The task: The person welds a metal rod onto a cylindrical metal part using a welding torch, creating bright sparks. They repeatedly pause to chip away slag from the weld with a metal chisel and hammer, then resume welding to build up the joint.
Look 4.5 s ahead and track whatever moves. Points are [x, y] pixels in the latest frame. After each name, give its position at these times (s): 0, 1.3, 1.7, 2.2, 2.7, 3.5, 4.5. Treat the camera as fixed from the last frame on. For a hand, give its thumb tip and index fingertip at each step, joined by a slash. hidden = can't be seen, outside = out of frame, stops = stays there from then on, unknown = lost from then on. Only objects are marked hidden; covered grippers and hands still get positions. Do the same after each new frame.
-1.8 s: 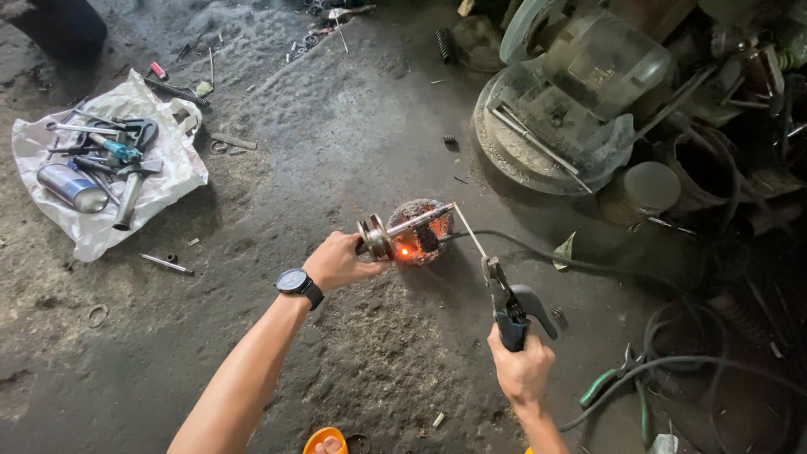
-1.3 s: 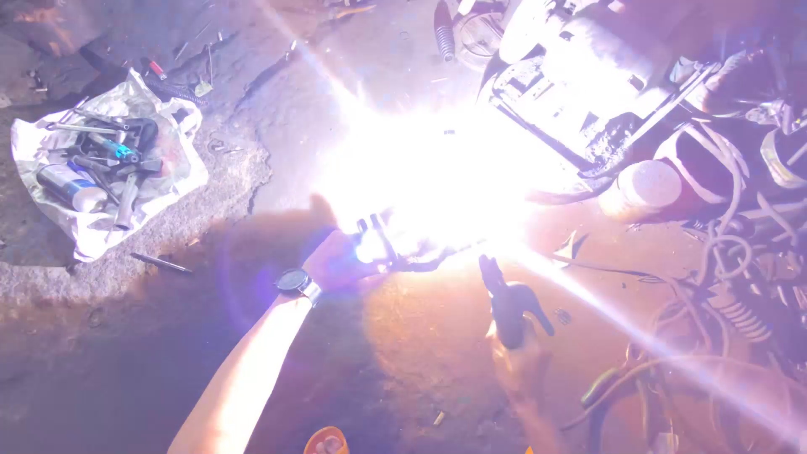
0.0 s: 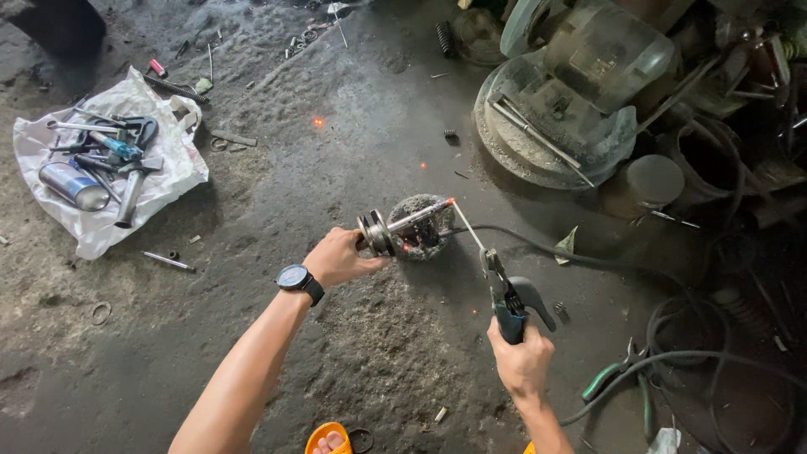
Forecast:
left hand: [385, 261]/[369, 249] [384, 248]/[367, 244] [369, 241]/[365, 253] [382, 248]/[368, 246] [381, 239]/[362, 248] [375, 236]/[356, 256] [373, 231]/[360, 254]
right hand: [495, 319]/[509, 325] [494, 316]/[508, 323] [493, 313]/[510, 306] [495, 315]/[508, 323] [492, 316]/[506, 321] [492, 316]/[506, 327] [491, 313]/[500, 309]

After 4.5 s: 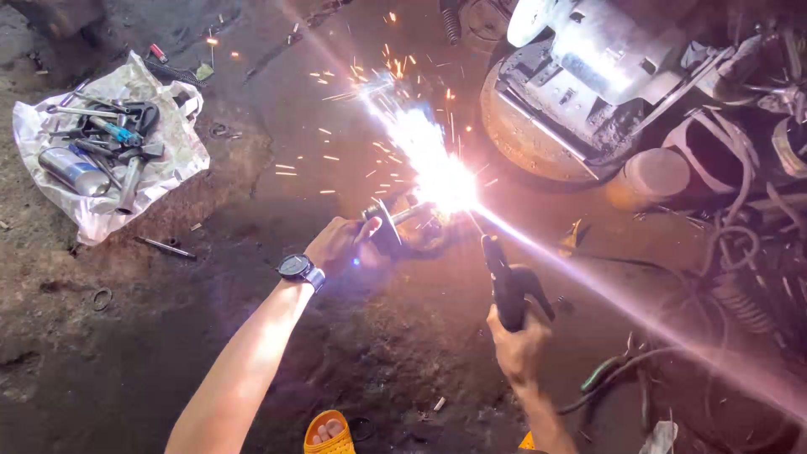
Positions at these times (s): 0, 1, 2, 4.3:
left hand: [377, 220]/[363, 242] [381, 225]/[357, 242] [387, 233]/[364, 243] [390, 235]/[378, 240]

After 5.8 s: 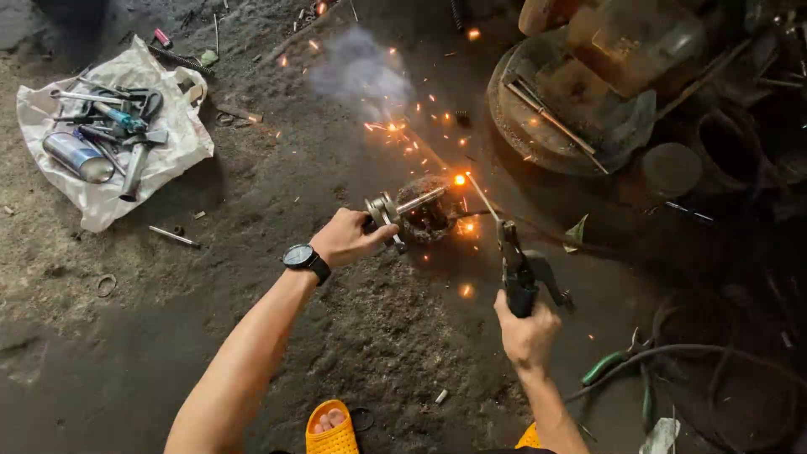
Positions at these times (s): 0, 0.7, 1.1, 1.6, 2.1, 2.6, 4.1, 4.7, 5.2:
left hand: [393, 229]/[367, 239] [385, 216]/[370, 235] [385, 215]/[368, 238] [387, 223]/[356, 241] [378, 210]/[358, 237] [378, 209]/[359, 235] [372, 207]/[368, 229] [366, 196]/[358, 235] [367, 196]/[363, 236]
right hand: [502, 295]/[515, 299] [497, 297]/[511, 305] [497, 294]/[513, 288] [500, 296]/[511, 297] [496, 295]/[511, 305] [514, 307]/[515, 293] [497, 294]/[509, 286] stops

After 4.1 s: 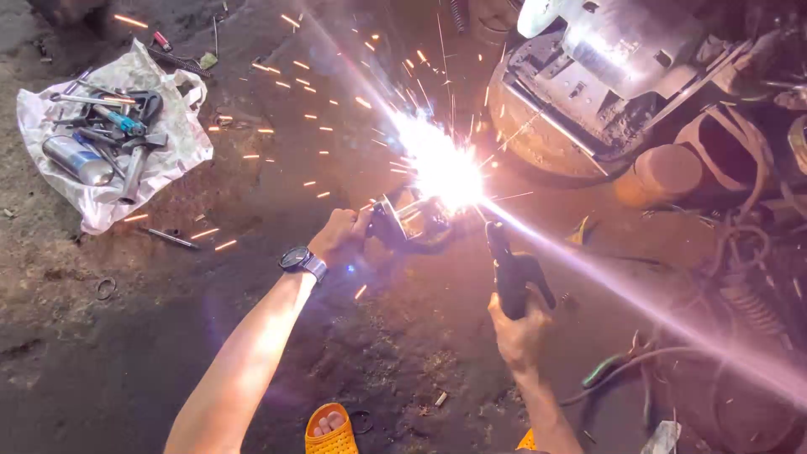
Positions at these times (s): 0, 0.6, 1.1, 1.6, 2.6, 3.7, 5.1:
left hand: [371, 207]/[367, 229] [365, 196]/[357, 235] [365, 195]/[361, 236] [364, 197]/[360, 238] [384, 215]/[370, 240] stops
right hand: [496, 293]/[508, 285] [496, 293]/[511, 300] [493, 292]/[509, 300] [499, 313]/[506, 304] [494, 291]/[506, 298] [493, 291]/[507, 281] [495, 289]/[509, 282]

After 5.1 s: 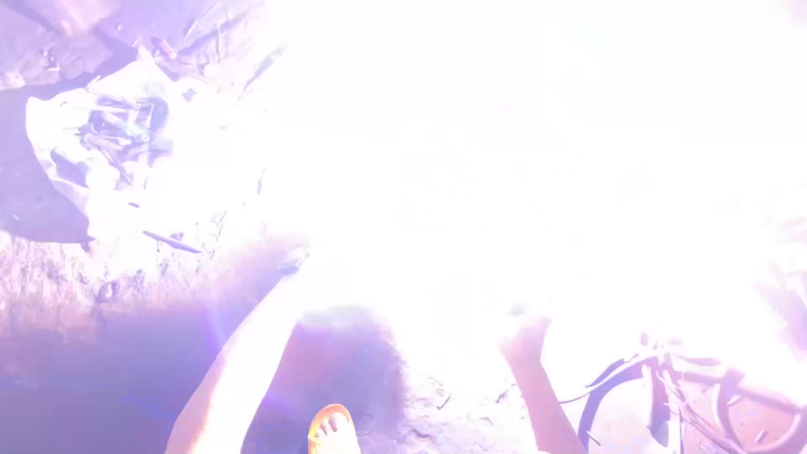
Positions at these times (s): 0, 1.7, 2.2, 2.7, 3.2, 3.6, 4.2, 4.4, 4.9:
steel crankshaft with round discs: hidden hidden [393, 294] [399, 279] [400, 276] [400, 272] [400, 270] stops
slim metal chipping hammer: hidden [550, 105] [612, 126] [432, 236] [418, 229] [415, 228] [419, 222] [418, 227] [431, 223]
right hand: [495, 289]/[509, 282] [586, 143]/[590, 137] [658, 145]/[645, 156] [433, 244]/[425, 233] [418, 236]/[408, 230] [416, 237]/[409, 231] [425, 232]/[419, 221] [422, 237]/[416, 226] [437, 235]/[431, 225]

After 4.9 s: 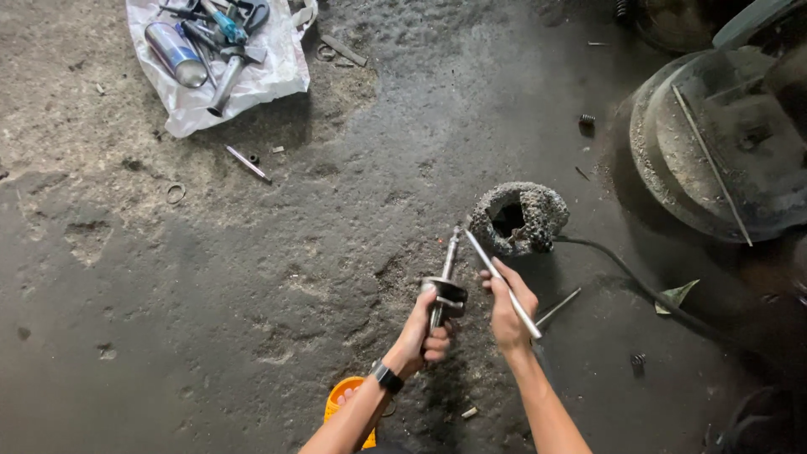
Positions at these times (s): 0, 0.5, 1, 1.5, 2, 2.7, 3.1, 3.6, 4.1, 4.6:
steel crankshaft with round discs: [444, 294] [430, 283] [413, 282] [417, 284] [418, 282] [418, 285] [419, 282] stops
slim metal chipping hammer: [502, 282] [507, 306] [482, 276] [461, 259] [462, 254] [456, 253] [457, 251] [465, 254] [462, 250] [498, 285]
left hand: [426, 286]/[439, 322] [405, 278]/[433, 309] [412, 276]/[413, 305] [422, 280]/[421, 310] [423, 279]/[421, 310] [430, 284]/[430, 309] [430, 283]/[431, 309] [402, 275]/[429, 307] [394, 275]/[430, 302] [394, 267]/[423, 300]
right hand: [496, 277]/[492, 259] [502, 303]/[480, 294] [477, 268]/[473, 251] [453, 254]/[448, 241] [455, 249]/[450, 237] [447, 250]/[445, 237] [455, 246]/[449, 232] [460, 248]/[455, 237] [455, 243]/[450, 229] [493, 278]/[487, 265]

